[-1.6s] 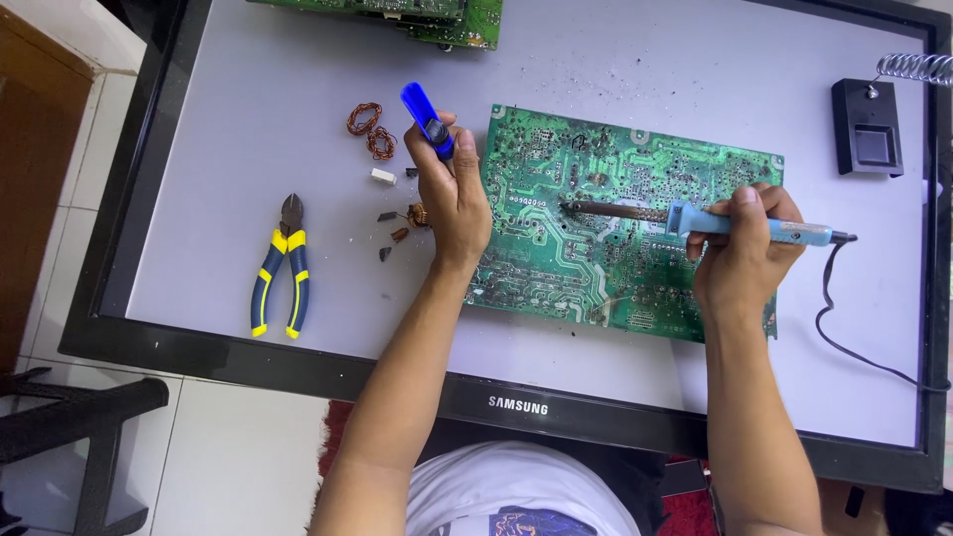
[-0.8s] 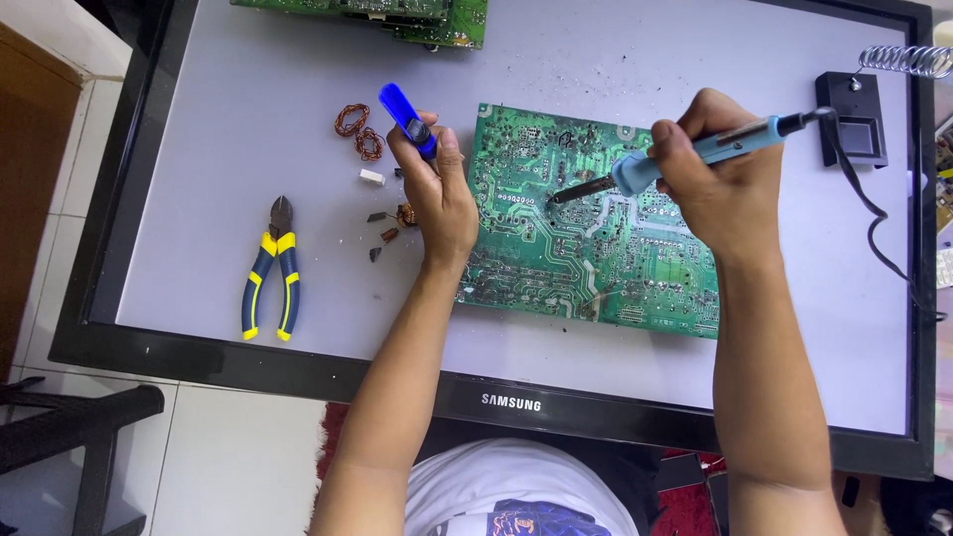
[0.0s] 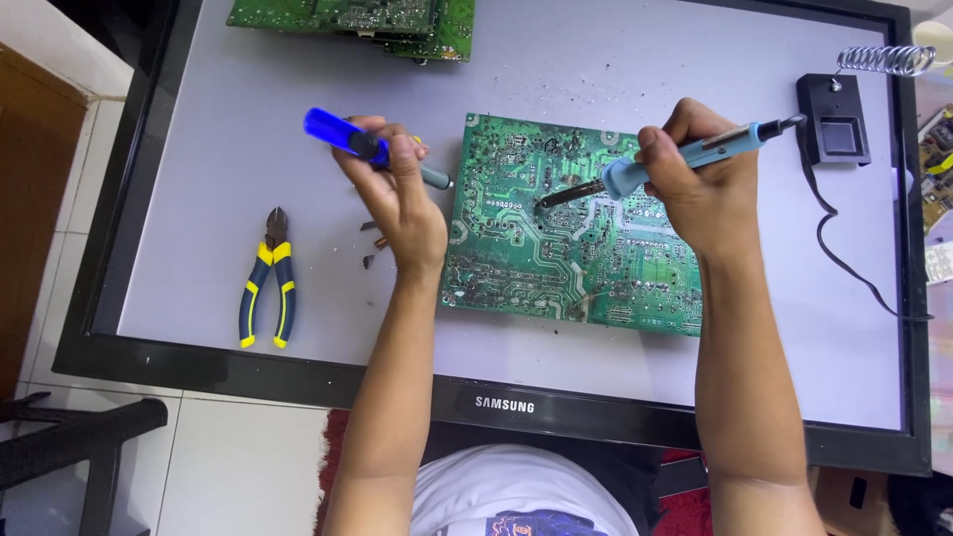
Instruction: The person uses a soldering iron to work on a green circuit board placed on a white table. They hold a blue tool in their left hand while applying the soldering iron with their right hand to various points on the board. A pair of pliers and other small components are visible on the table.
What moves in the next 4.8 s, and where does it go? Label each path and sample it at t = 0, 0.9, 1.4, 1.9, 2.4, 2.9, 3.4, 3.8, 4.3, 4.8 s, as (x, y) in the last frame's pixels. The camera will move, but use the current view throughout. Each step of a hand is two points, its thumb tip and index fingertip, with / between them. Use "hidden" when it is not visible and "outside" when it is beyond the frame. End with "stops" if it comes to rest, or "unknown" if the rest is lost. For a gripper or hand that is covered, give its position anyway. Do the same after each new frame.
light blue soldering iron: (658, 168) (667, 183) (687, 179) (704, 175) (674, 177) (656, 157) (644, 117) (630, 92) (609, 97) (641, 139)
blue desoldering pump: (378, 150) (478, 164) (497, 171) (534, 175) (392, 145) (405, 145) (406, 147) (406, 146) (405, 146) (375, 153)
left hand: (395, 141)/(380, 129) (498, 167)/(492, 153) (521, 174)/(515, 161) (553, 186)/(558, 166) (410, 134)/(400, 123) (419, 135)/(412, 125) (420, 140)/(415, 133) (420, 140)/(415, 131) (420, 140)/(413, 128) (387, 144)/(376, 134)
right hand: (643, 127)/(667, 169) (652, 143)/(662, 180) (705, 132)/(697, 171) (737, 127)/(725, 171) (696, 134)/(691, 168) (668, 122)/(698, 128) (654, 92)/(688, 62) (630, 81)/(653, 41) (612, 96)/(612, 64) (644, 151)/(660, 112)

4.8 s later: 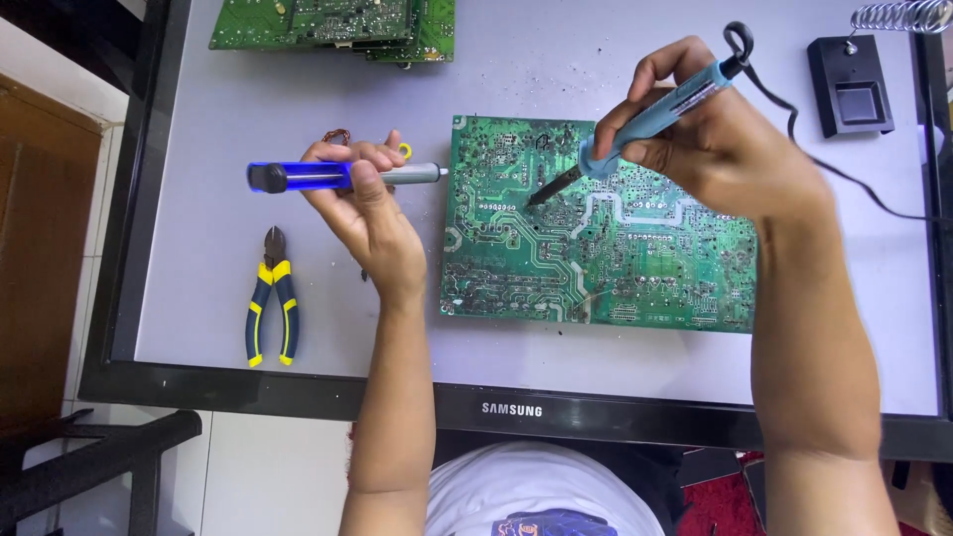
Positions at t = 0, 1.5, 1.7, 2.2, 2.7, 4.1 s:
light blue soldering iron: (625, 137) (670, 213) (667, 219) (650, 236) (691, 200) (748, 193)
blue desoldering pump: (348, 176) (384, 182) (382, 182) (402, 183) (468, 182) (385, 207)
left hand: (358, 167)/(348, 156) (403, 174)/(392, 166) (400, 174)/(389, 166) (421, 178)/(414, 164) (488, 181)/(486, 166) (312, 220)/(398, 224)
right hand: (629, 149)/(642, 107) (693, 195)/(717, 207) (687, 203)/(721, 210) (644, 220)/(695, 228) (716, 179)/(741, 194) (787, 173)/(810, 181)

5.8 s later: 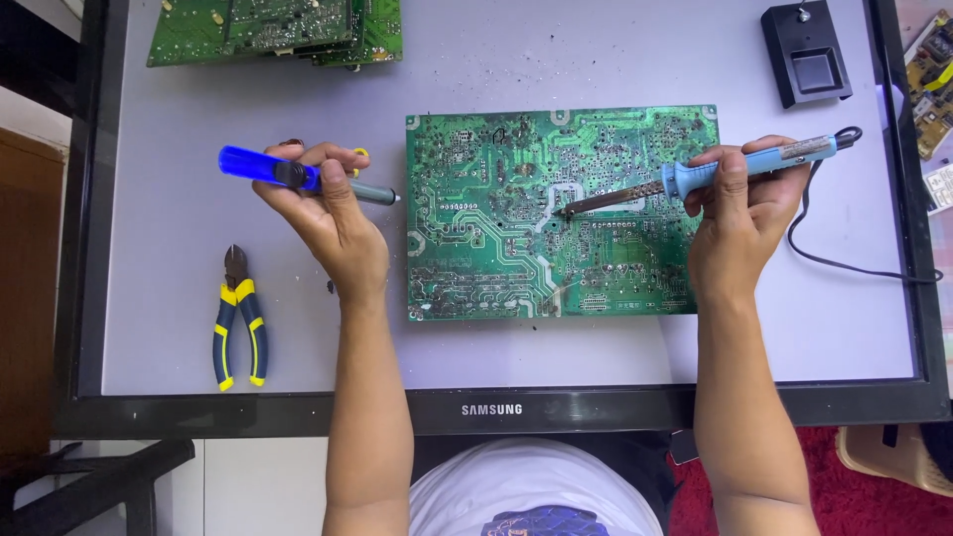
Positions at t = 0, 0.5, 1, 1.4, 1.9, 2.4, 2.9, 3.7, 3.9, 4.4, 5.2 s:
light blue soldering iron: (697, 176) (691, 178) (706, 173) (705, 177) (694, 176) (683, 176) (682, 176) (685, 181) (684, 187) (671, 207) (692, 184)
blue desoldering pump: (311, 179) (313, 178) (312, 177) (313, 176) (313, 177) (315, 177) (316, 177) (314, 178) (316, 177) (321, 180) (291, 190)
left hand: (324, 165)/(305, 160) (325, 164)/(306, 157) (324, 163)/(304, 158) (327, 164)/(308, 157) (327, 164)/(309, 157) (328, 165)/(310, 158) (329, 164)/(310, 159) (325, 165)/(308, 158) (328, 165)/(309, 157) (337, 165)/(315, 160) (306, 174)/(284, 167)
right hand: (737, 150)/(752, 157) (731, 151)/(745, 158) (750, 149)/(765, 156) (745, 151)/(760, 158) (734, 153)/(749, 159) (721, 153)/(736, 162) (719, 154)/(735, 161) (720, 159)/(739, 166) (710, 165)/(753, 167) (675, 186)/(730, 188) (727, 158)/(744, 168)

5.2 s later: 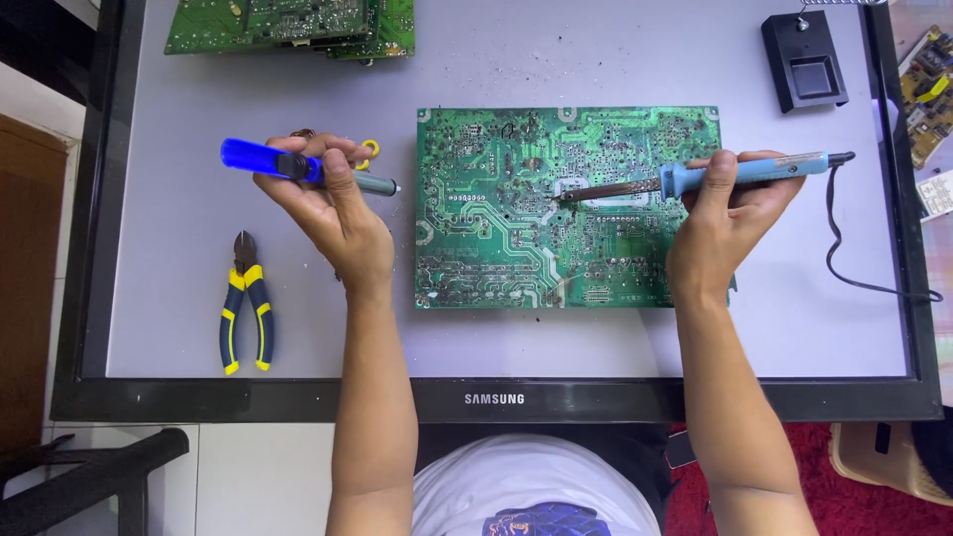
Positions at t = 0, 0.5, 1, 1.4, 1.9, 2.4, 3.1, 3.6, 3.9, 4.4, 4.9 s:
light blue soldering iron: (695, 179) (689, 178) (695, 179) (697, 176) (716, 178) (717, 177) (692, 174) (688, 149) (665, 135) (678, 149) (693, 167)
blue desoldering pump: (311, 170) (323, 169) (485, 138) (506, 149) (506, 150) (541, 151) (344, 165) (374, 155) (373, 142) (355, 145) (330, 150)
left hand: (327, 154)/(306, 147) (336, 157)/(316, 146) (507, 131)/(494, 113) (527, 143)/(515, 127) (526, 146)/(518, 130) (564, 156)/(563, 144) (287, 158)/(352, 161) (359, 132)/(398, 158) (368, 127)/(394, 122) (370, 131)/(369, 126) (334, 134)/(327, 126)
right hand: (730, 153)/(746, 163) (701, 157)/(743, 152) (712, 156)/(750, 150) (717, 151)/(744, 151) (743, 157)/(767, 162) (745, 153)/(769, 161) (715, 153)/(744, 156) (682, 149)/(713, 128) (659, 141)/(674, 125) (669, 143)/(693, 127) (710, 144)/(729, 144)

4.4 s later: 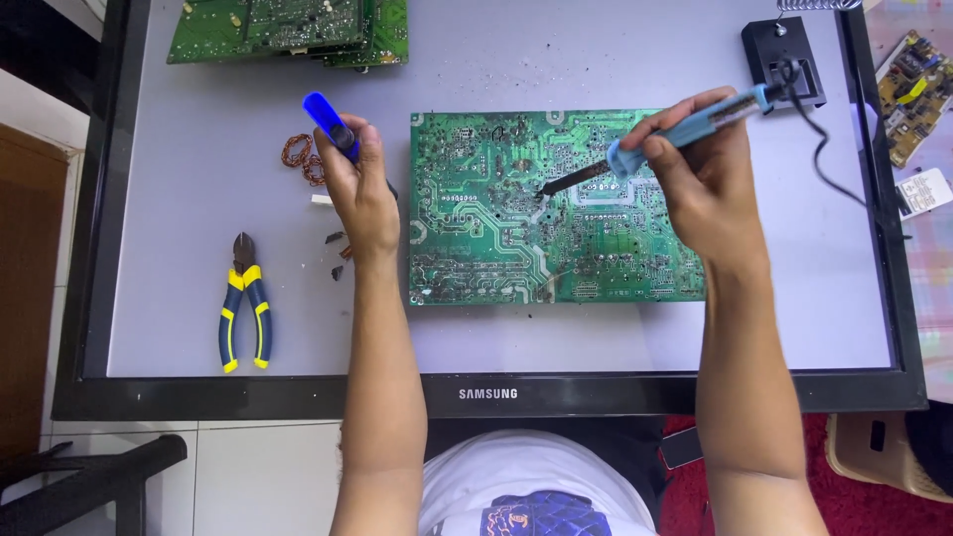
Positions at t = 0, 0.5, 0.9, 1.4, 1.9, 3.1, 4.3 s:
light blue soldering iron: (655, 146) (675, 165) (667, 164) (676, 156) (656, 174) (670, 168) (661, 170)
blue desoldering pump: (350, 146) (325, 152) (342, 150) (335, 151) (341, 150) (338, 150) (326, 150)
left hand: (364, 132)/(363, 128) (329, 136)/(323, 129) (349, 135)/(345, 135) (341, 136)/(339, 135) (349, 135)/(345, 135) (353, 135)/(340, 133) (336, 134)/(326, 130)
right hand: (647, 140)/(669, 125) (689, 143)/(708, 143) (682, 142)/(703, 143) (703, 133)/(717, 139) (651, 174)/(673, 159) (686, 148)/(707, 148) (684, 149)/(698, 150)

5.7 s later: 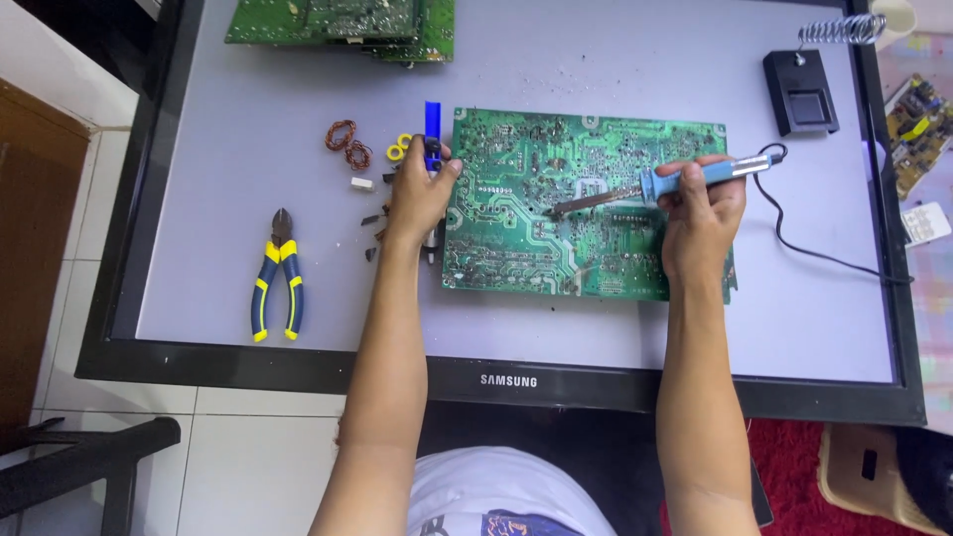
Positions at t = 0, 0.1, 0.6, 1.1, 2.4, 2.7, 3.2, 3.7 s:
light blue soldering iron: (664, 185) (658, 185) (625, 177) (625, 176) (626, 183) (625, 185) (628, 190) (629, 195)
blue desoldering pump: (432, 171) (432, 172) (433, 169) (431, 169) (434, 173) (428, 171) (429, 167) (402, 147)
left hand: (456, 165)/(446, 155) (455, 166)/(445, 157) (457, 165)/(446, 156) (457, 164)/(448, 154) (462, 168)/(449, 160) (459, 159)/(447, 156) (458, 155)/(447, 154) (419, 130)/(413, 126)
right hand: (691, 159)/(702, 159) (684, 162)/(695, 160) (646, 154)/(658, 150) (646, 152)/(657, 147) (642, 163)/(658, 158) (643, 158)/(658, 156) (643, 165)/(665, 172) (641, 177)/(663, 178)

